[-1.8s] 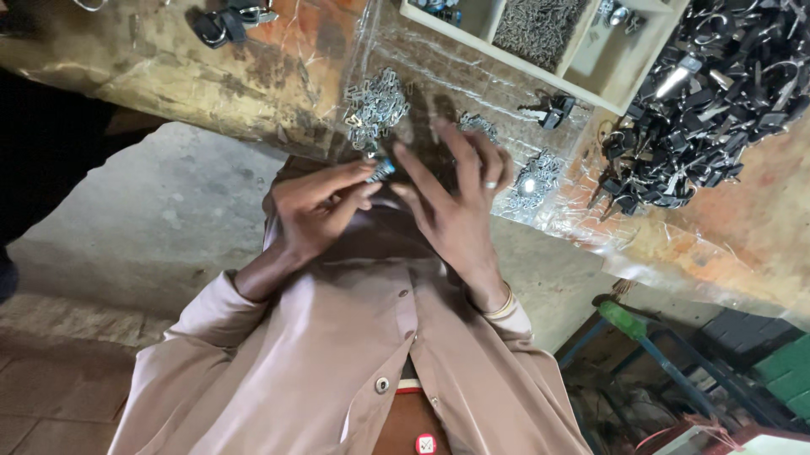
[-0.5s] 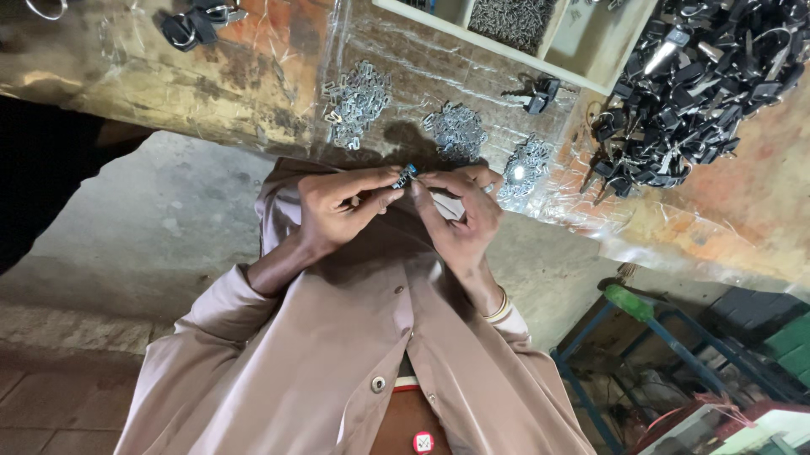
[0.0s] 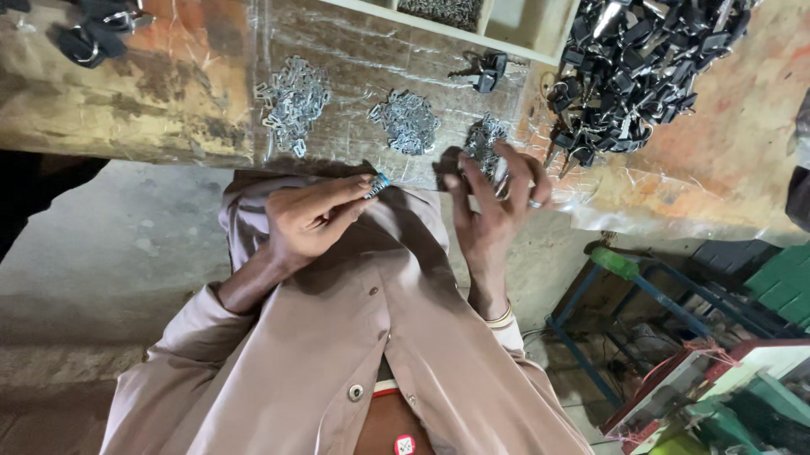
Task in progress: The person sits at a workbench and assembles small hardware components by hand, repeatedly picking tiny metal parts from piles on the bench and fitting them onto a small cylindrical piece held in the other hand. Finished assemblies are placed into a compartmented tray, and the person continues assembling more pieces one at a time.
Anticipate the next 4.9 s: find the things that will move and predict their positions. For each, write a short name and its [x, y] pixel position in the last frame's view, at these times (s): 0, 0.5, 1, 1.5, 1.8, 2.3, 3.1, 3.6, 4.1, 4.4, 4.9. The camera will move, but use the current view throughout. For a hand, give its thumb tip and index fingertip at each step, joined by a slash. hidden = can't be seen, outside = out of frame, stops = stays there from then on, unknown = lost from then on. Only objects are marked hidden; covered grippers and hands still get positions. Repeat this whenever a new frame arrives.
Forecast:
blue-tipped lock cylinder: [377, 186] [368, 174] [373, 171] [393, 198] [395, 205] [361, 172] [320, 169] [328, 162] [344, 161] [324, 163] [316, 161]
left hand: [366, 199]/[363, 183] [359, 191]/[354, 171] [361, 189]/[357, 168] [378, 215]/[378, 200] [380, 217]/[381, 199] [347, 186]/[344, 171] [312, 186]/[304, 170] [324, 181]/[313, 159] [333, 184]/[328, 161] [318, 184]/[307, 164] [312, 181]/[300, 159]
right hand: [442, 182]/[455, 163] [415, 206]/[418, 199] [383, 185]/[395, 176] [393, 210]/[402, 203] [440, 200]/[450, 187] [409, 197]/[412, 191] [343, 185]/[336, 147] [358, 186]/[360, 177] [345, 183]/[354, 171] [348, 134]/[348, 110] [353, 131]/[347, 86]

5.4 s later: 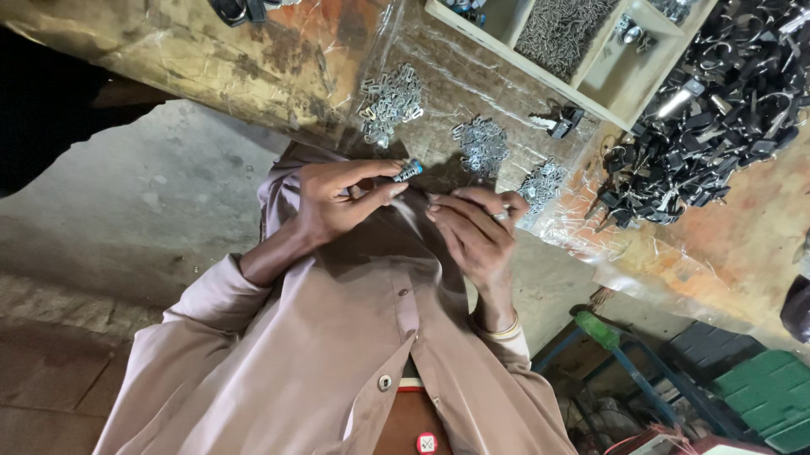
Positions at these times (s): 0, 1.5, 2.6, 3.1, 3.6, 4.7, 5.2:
blue-tipped lock cylinder: [408, 172] [433, 187] hidden hidden hidden hidden hidden
black-headed keys on a ring: [561, 120] [611, 172] hidden hidden hidden hidden hidden
black-headed keys on a ring: hidden hidden hidden hidden hidden [551, 129] [581, 138]
left hand: [396, 188]/[394, 165] [427, 193]/[439, 174] [436, 198]/[438, 173] [427, 175]/[439, 149] [480, 14]/outside [535, 39]/[540, 5] [533, 38]/[535, 15]
right hand: [431, 210]/[437, 205] [604, 189]/[626, 181] unknown

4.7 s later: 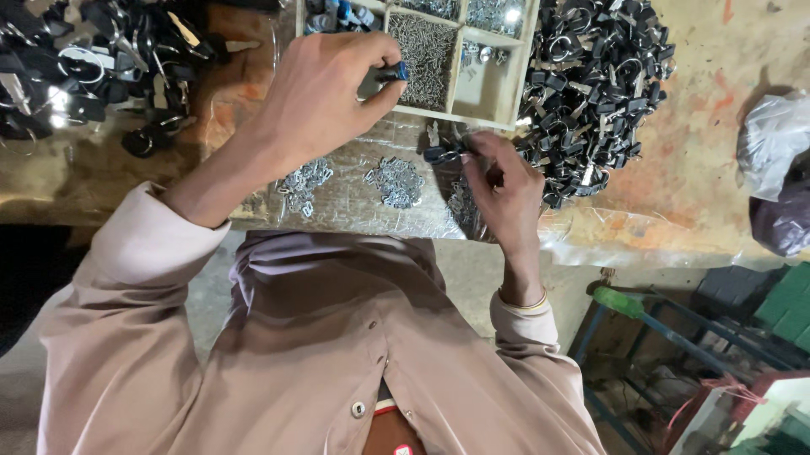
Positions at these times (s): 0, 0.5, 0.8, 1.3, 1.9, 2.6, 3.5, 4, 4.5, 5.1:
blue-tipped lock cylinder: [392, 72] [398, 71] [399, 72] [403, 70] [413, 55] [411, 60] [412, 66] [412, 71] stops
black-headed keys on a ring: [448, 148] [475, 147] [460, 145] [449, 153] stops
left hand: [398, 85]/[389, 59] [399, 84]/[392, 66] [400, 87]/[393, 66] [401, 86]/[400, 59] [407, 70]/[405, 40] [406, 72]/[405, 52] [409, 72]/[402, 56] [412, 77]/[402, 58] [412, 81]/[406, 59] [406, 77]/[406, 52]
right hand: [469, 158]/[481, 145] [491, 156]/[499, 138] [454, 173]/[456, 147] [450, 93]/[451, 72] [444, 51]/[452, 47] [432, 62]/[424, 52] [427, 68]/[426, 58] [420, 77]/[421, 65] [436, 71]/[436, 49] [442, 57]/[448, 46]

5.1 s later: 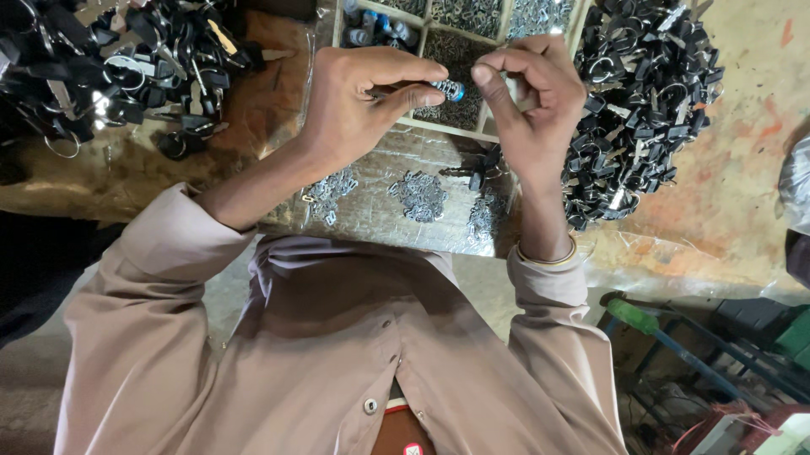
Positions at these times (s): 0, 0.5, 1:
right hand: [475, 73]/[482, 62] [455, 90]/[455, 77] [458, 94]/[454, 80]

